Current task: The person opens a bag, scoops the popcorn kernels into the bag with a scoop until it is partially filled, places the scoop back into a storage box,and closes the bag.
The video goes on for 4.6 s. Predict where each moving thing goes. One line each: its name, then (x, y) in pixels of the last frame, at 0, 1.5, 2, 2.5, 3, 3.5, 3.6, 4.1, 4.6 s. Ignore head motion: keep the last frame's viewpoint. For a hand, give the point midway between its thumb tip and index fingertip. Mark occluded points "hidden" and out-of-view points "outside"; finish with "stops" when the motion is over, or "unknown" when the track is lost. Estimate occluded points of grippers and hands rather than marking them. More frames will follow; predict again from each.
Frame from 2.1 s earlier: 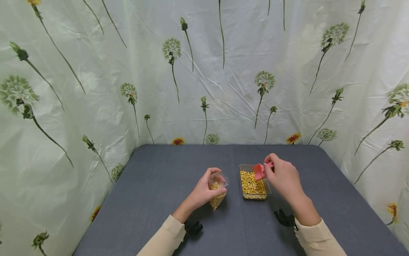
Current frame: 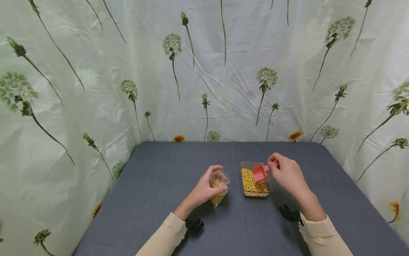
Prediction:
pink plastic scoop: (261, 171) (255, 177) (254, 181) (250, 178) stops
left hand: (224, 178) (224, 178) (223, 179) (222, 176) (217, 170) (222, 174) (223, 175) (218, 175) (213, 176)
right hand: (268, 165) (256, 186) (255, 181) (240, 179) (222, 190) (219, 195) (220, 194) (223, 193) (228, 192)

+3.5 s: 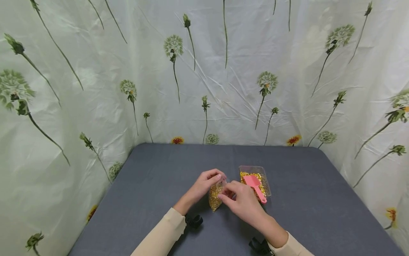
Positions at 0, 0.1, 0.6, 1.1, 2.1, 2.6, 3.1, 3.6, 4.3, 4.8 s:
clear zip bag of popcorn kernels: (216, 194) (216, 194) (217, 197) (218, 197) (219, 198) (219, 197) (219, 198) (219, 199) (218, 205) (218, 203)
left hand: (222, 177) (222, 178) (218, 179) (213, 179) (208, 191) (209, 189) (211, 190) (214, 192) (217, 198) (214, 195)
right hand: (218, 199) (220, 198) (223, 197) (228, 196) (229, 194) (229, 193) (226, 194) (224, 195) (219, 199) (220, 196)

